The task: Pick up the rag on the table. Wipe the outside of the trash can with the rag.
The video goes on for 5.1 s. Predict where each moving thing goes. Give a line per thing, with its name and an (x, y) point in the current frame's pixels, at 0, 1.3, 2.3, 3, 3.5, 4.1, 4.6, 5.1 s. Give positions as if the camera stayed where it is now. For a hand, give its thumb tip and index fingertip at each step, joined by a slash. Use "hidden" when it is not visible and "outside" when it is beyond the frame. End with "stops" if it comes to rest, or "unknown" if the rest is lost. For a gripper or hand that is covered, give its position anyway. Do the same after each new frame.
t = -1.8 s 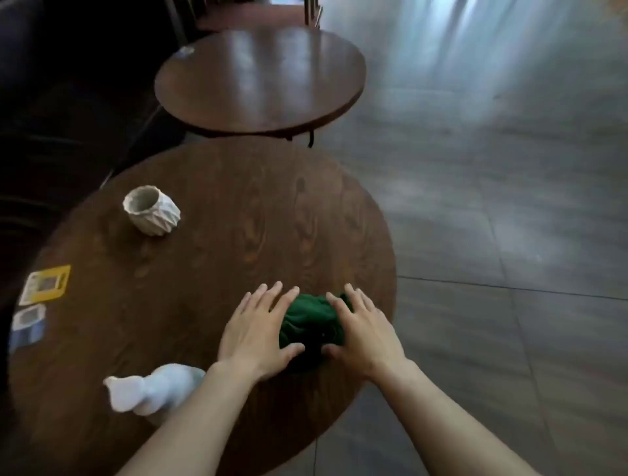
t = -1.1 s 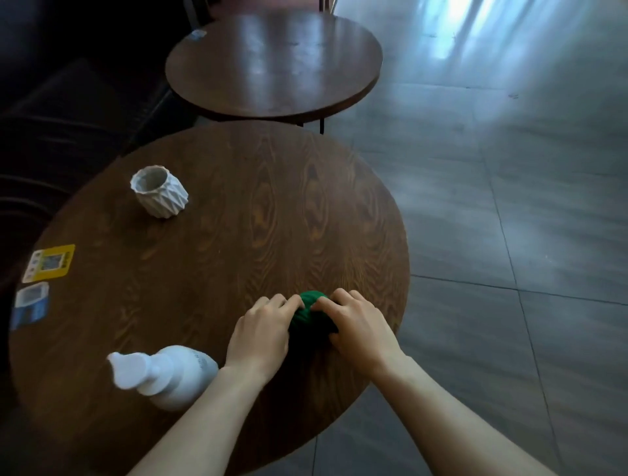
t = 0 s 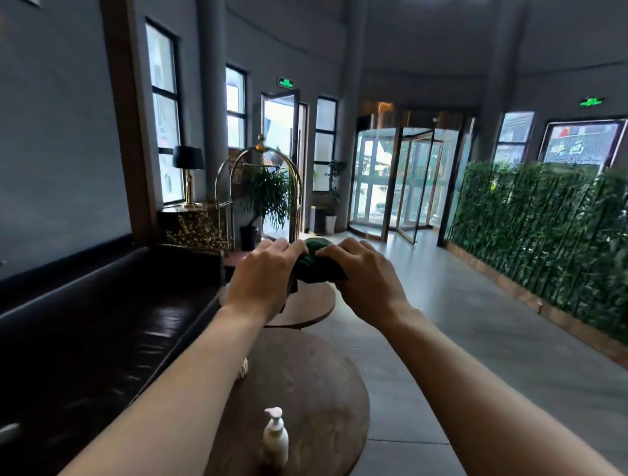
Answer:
green rag: (316, 261) outside outside outside outside outside outside outside
left hand: (290, 264)/(304, 245) outside outside outside outside outside outside outside
right hand: (333, 270)/(319, 246) outside outside outside outside outside outside outside

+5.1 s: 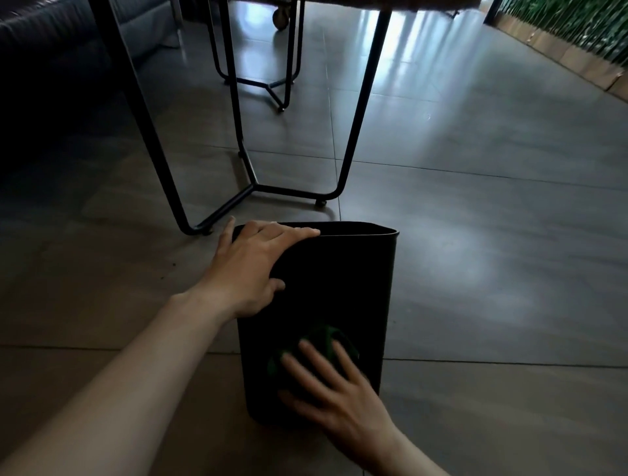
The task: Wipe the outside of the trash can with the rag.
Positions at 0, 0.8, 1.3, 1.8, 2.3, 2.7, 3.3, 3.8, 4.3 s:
green rag: (314, 363) (351, 347) (330, 380) (341, 350) (362, 272) (352, 350) (343, 371) (340, 357) (353, 364)
left hand: (285, 282)/(315, 224) (276, 274)/(314, 217) (279, 276)/(317, 219) (278, 274)/(316, 218) (281, 277)/(320, 221) (281, 277)/(323, 224) (286, 279)/(327, 225) stops
right hand: (308, 408)/(283, 391) (345, 372)/(333, 366) (323, 414)/(297, 405) (327, 390)/(310, 382) (369, 266)/(377, 242) (340, 385)/(310, 366) (337, 398)/(310, 394) (322, 384)/(296, 375) (332, 388)/(307, 377)

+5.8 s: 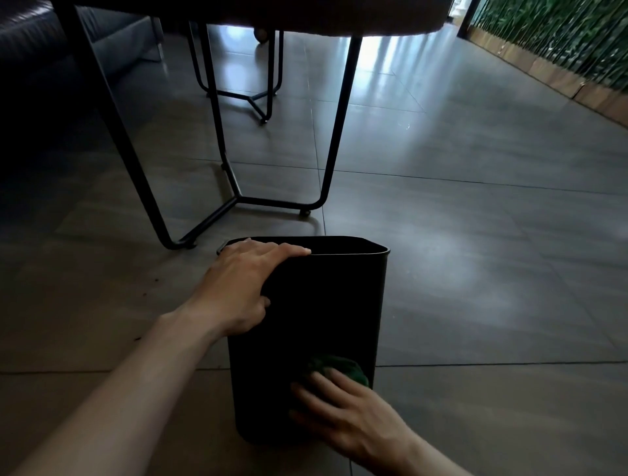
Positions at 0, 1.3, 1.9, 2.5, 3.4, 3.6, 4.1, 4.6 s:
green rag: (332, 381) (411, 307) (332, 262) (279, 356) (287, 351) (290, 310) (311, 284) (327, 355)
black trash can: (304, 338) (290, 356) (269, 354) (255, 349) (262, 341) (267, 343) (268, 345) (269, 348)
left hand: (268, 298)/(307, 244) (236, 296)/(256, 269) (268, 277)/(282, 224) (240, 272)/(253, 226) (245, 265)/(257, 220) (253, 266)/(267, 221) (256, 270)/(272, 225) (256, 271)/(271, 226)
right hand: (315, 411)/(292, 404) (383, 289)/(373, 278) (307, 249)/(306, 212) (270, 393)/(238, 388) (261, 400)/(229, 385) (269, 360)/(243, 339) (280, 331)/(263, 301) (299, 392)/(283, 381)

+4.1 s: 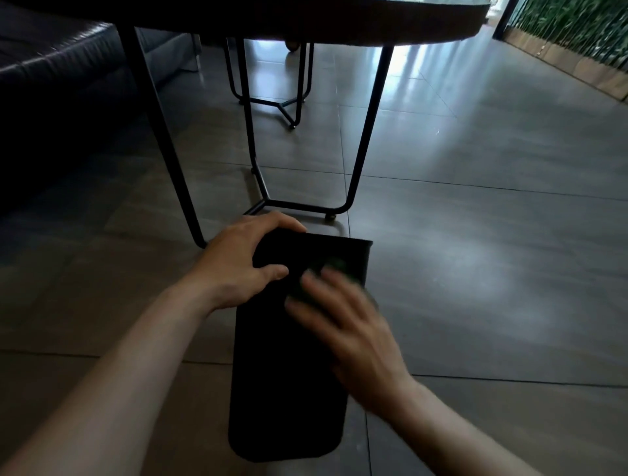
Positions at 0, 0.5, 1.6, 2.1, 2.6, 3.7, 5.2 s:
green rag: (339, 287) (352, 357) (389, 295) (373, 301) (359, 284) (356, 385) (392, 276)
black trash can: (296, 343) (297, 347) (270, 343) (345, 349) (334, 341) (350, 338) (359, 338)
left hand: (286, 270)/(303, 228) (287, 272)/(303, 229) (248, 275)/(268, 247) (322, 305)/(331, 249) (298, 298)/(307, 259) (305, 290)/(318, 256) (313, 293)/(328, 259)
right hand: (307, 331)/(292, 301) (324, 392)/(308, 379) (362, 280)/(346, 267) (337, 267)/(338, 255) (335, 297)/(353, 251) (345, 407)/(313, 393) (360, 300)/(356, 268)

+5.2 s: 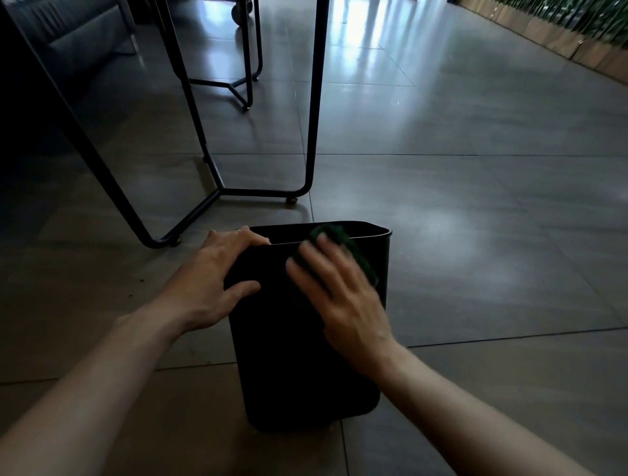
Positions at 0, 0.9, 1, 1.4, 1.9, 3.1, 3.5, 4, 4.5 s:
green rag: (339, 257) (341, 299) (348, 249) (346, 310) (354, 324) (437, 313) (396, 312) (358, 280) (273, 271)
black trash can: (310, 326) (314, 324) (315, 325) (315, 323) (313, 324) (277, 360) (272, 357) (276, 350) (273, 350)
left hand: (258, 285)/(269, 246) (263, 284)/(275, 244) (264, 284)/(276, 242) (264, 284)/(276, 238) (263, 285)/(274, 241) (189, 298)/(196, 273) (174, 279)/(203, 237) (240, 279)/(253, 225) (234, 274)/(249, 228)
right hand: (308, 286)/(299, 253) (314, 331)/(296, 302) (314, 281)/(310, 238) (321, 344)/(298, 321) (334, 355)/(310, 339) (402, 299)/(375, 284) (344, 290)/(349, 272) (306, 243)/(322, 233) (248, 344)/(235, 309)

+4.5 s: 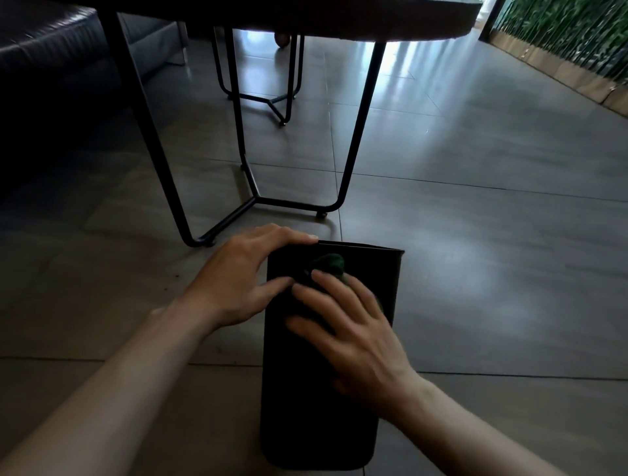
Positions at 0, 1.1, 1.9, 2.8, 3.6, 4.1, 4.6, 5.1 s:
green rag: (329, 280) (379, 258) (334, 400) (350, 348) (405, 272) (393, 283) (351, 277) (371, 412)
black trash can: (327, 353) (333, 354) (343, 351) (351, 351) (351, 348) stops
left hand: (294, 278)/(315, 238) (296, 284)/(314, 240) (304, 291)/(325, 249) (311, 297)/(333, 259) (311, 292)/(331, 252) (312, 290)/(329, 247) (305, 282)/(331, 243) (313, 289)/(330, 249)
right hand: (300, 346)/(292, 311) (352, 286)/(353, 246) (313, 434)/(283, 422) (322, 380)/(299, 366) (381, 301)/(362, 273) (367, 316)/(346, 292) (325, 316)/(308, 298) (361, 461)/(342, 441)

